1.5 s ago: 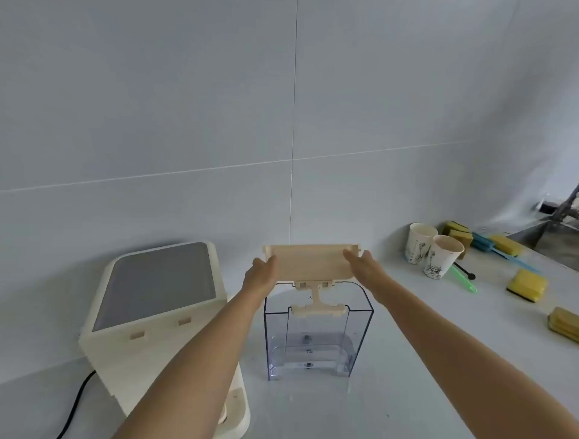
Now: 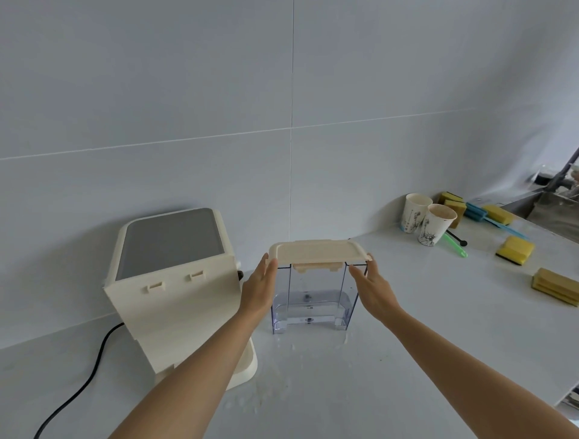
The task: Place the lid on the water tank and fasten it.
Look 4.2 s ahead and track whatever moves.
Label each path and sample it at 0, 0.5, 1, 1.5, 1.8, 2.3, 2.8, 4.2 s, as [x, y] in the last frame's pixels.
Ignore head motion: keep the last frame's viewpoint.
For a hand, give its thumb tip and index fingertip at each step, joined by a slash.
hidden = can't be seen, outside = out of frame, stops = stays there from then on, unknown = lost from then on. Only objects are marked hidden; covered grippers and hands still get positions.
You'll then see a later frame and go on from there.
cream plastic tank lid: [319, 253] [318, 254] [316, 254] [315, 254] [313, 262] [311, 275] [310, 277] [315, 266]
clear plastic water tank: [314, 296] [314, 296] [314, 296] [314, 296] [311, 305] [313, 330] [311, 335] [315, 313]
left hand: [274, 258]/[268, 250] [275, 262]/[261, 255] [289, 256]/[260, 264] [289, 257]/[276, 267] [286, 250]/[274, 266] [294, 252]/[293, 252] [323, 255]/[279, 241] [303, 291]/[286, 262]
right hand: [352, 264]/[363, 250] [358, 265]/[368, 255] [339, 235]/[348, 229] [334, 247]/[339, 252] [332, 261]/[351, 265] [310, 284]/[325, 294] [313, 235]/[319, 235] [326, 256]/[333, 245]

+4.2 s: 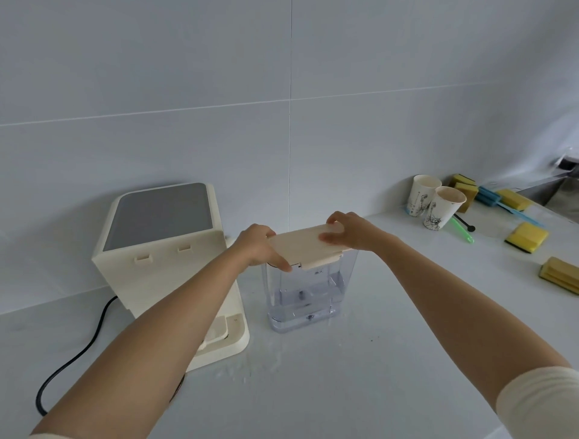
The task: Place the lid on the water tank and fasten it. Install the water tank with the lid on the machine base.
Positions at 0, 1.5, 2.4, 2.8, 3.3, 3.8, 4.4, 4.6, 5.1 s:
cream plastic tank lid: [307, 245] [313, 246] [300, 224] [238, 213] [164, 213] [156, 224] [162, 244] [167, 249] [170, 256]
clear plastic water tank: [307, 291] [311, 291] [300, 278] [245, 278] [175, 286] [165, 292] [170, 307] [174, 309] [177, 313]
left hand: [292, 269]/[278, 240] [300, 296]/[276, 260] [278, 284]/[261, 259] [221, 288]/[204, 256] [145, 297]/[133, 264] [130, 304]/[128, 271] [141, 317]/[133, 287] [147, 320]/[138, 287] [149, 323]/[132, 301]
right hand: [319, 235]/[327, 225] [328, 296]/[337, 257] [318, 275]/[325, 247] [272, 267]/[275, 240] [206, 271]/[206, 251] [190, 283]/[203, 249] [193, 300]/[201, 260] [196, 305]/[204, 266] [200, 310]/[210, 267]

